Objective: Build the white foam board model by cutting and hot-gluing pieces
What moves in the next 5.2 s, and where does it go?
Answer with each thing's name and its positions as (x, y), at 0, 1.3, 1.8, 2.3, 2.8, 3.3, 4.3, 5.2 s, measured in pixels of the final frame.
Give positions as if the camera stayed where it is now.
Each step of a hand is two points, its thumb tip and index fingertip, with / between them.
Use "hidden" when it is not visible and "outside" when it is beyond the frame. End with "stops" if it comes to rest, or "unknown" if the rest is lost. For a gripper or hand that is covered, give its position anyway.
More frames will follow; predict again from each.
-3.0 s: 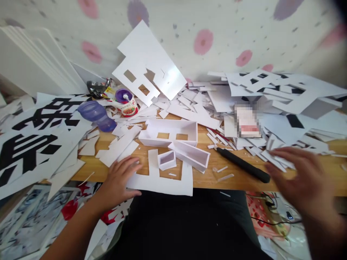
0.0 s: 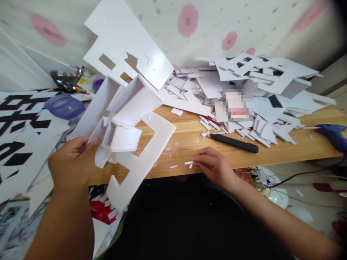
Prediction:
white foam board model with walls and cutouts: hidden hidden (149, 137) (153, 130) (158, 122) (164, 119) (164, 122) (164, 119)
small white foam sliver: (189, 163) (194, 158) (240, 139) (244, 139) (247, 140) (245, 142) (228, 147) (189, 161)
right hand: (197, 161)/(193, 162) (200, 158)/(200, 159) (245, 143)/(246, 134) (250, 143)/(251, 139) (247, 144)/(249, 140) (248, 145)/(248, 143) (230, 153)/(229, 150) (194, 160)/(192, 161)

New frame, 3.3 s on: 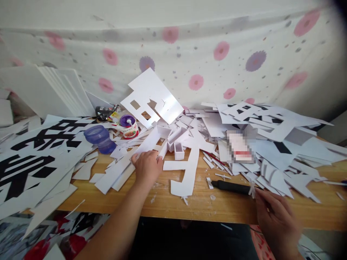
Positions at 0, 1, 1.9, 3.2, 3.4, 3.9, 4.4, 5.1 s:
white foam board model with walls and cutouts: (171, 152) (170, 154) (171, 151) (172, 150) (172, 150) (173, 154) (171, 156) (172, 160)
small white foam sliver: (252, 189) (233, 192) (189, 202) hidden hidden hidden hidden hidden
left hand: (159, 156)/(159, 159) (176, 196)/(182, 186) (178, 185)/(183, 180) (145, 168)/(145, 154) (147, 172)/(148, 153) (151, 174)/(148, 167) (153, 181)/(147, 177) (155, 186)/(150, 181)
right hand: (255, 194)/(256, 191) (236, 201)/(234, 196) (195, 201)/(192, 202) (281, 182)/(285, 174) (245, 193)/(244, 185) (240, 192)/(239, 184) stops

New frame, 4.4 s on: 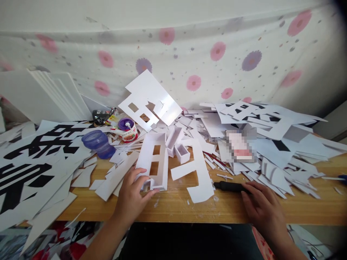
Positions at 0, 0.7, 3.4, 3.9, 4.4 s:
white foam board model with walls and cutouts: (172, 159) (174, 164) (176, 169) stops
black utility knife: (232, 187) (232, 187) (232, 187) (232, 187) (248, 180)
long white foam board strip: (117, 176) (117, 176) (116, 170) (117, 163) (166, 134)
left hand: (155, 186)/(149, 182) (158, 191)/(152, 186) (109, 184)/(103, 174) (117, 178)/(118, 174) (170, 147)/(168, 142)

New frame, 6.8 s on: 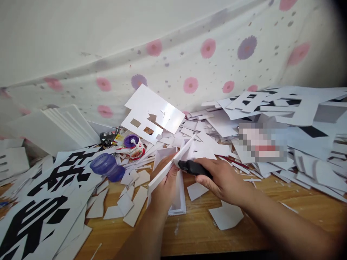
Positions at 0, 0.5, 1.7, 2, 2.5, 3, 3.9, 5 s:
black utility knife: (194, 168) (194, 170) (196, 171) (201, 160) (202, 158) (217, 140) (202, 152) (219, 140)
long white foam board strip: (171, 163) (172, 170) (173, 174) (173, 175) (173, 175) (168, 163) (168, 174) hidden
left hand: (177, 163)/(179, 155) (177, 166)/(181, 154) (176, 170)/(180, 158) (176, 170)/(181, 157) (177, 170)/(182, 160) (173, 163)/(177, 162) (175, 169)/(179, 162) unknown
right hand: (195, 178)/(193, 170) (196, 178)/(194, 171) (199, 178)/(199, 173) (201, 167)/(206, 167) (202, 164)/(207, 165) (213, 142)/(219, 150) (202, 157)/(211, 163) (213, 142)/(218, 151)

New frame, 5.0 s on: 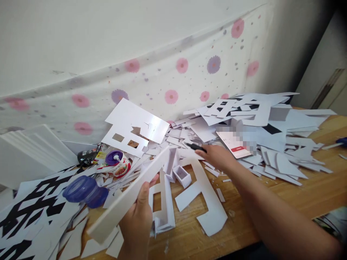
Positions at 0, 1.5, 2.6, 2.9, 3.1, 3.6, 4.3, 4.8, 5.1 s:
black utility knife: (198, 148) (178, 173) (182, 164) (191, 156) (190, 154) (192, 167) (186, 181) (183, 190) (183, 190)
long white foam board strip: hidden (145, 204) (145, 197) (134, 208) (124, 186) (149, 183) (138, 171) (146, 174) (152, 177)
right hand: (192, 151)/(199, 158) (177, 178)/(184, 180) (181, 167)/(190, 170) (189, 157)/(196, 162) (189, 155)/(195, 163) (183, 172)/(185, 173) (184, 183)/(182, 184) (182, 190)/(179, 191) (180, 186)/(179, 188)

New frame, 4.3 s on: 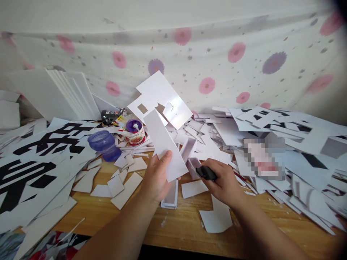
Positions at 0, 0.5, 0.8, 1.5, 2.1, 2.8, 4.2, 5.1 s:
black utility knife: (206, 173) (201, 180) (202, 180) (204, 177) (233, 144) (203, 178) (204, 176) (224, 160)
long white foam board strip: (165, 144) (173, 150) (179, 155) (185, 160) (198, 169) (186, 161) (188, 163) (172, 142)
left hand: (173, 149)/(173, 151) (178, 154)/(180, 161) (182, 158)/(185, 167) (187, 164)/(192, 177) (205, 177)/(206, 178) (190, 165)/(192, 172) (193, 171)/(196, 180) (189, 160)/(185, 153)
right hand: (203, 174)/(200, 173) (200, 179)/(197, 179) (199, 175)/(197, 176) (201, 172)/(199, 173) (225, 144)/(224, 151) (201, 172)/(201, 175) (200, 170)/(200, 172) (208, 163)/(208, 164)

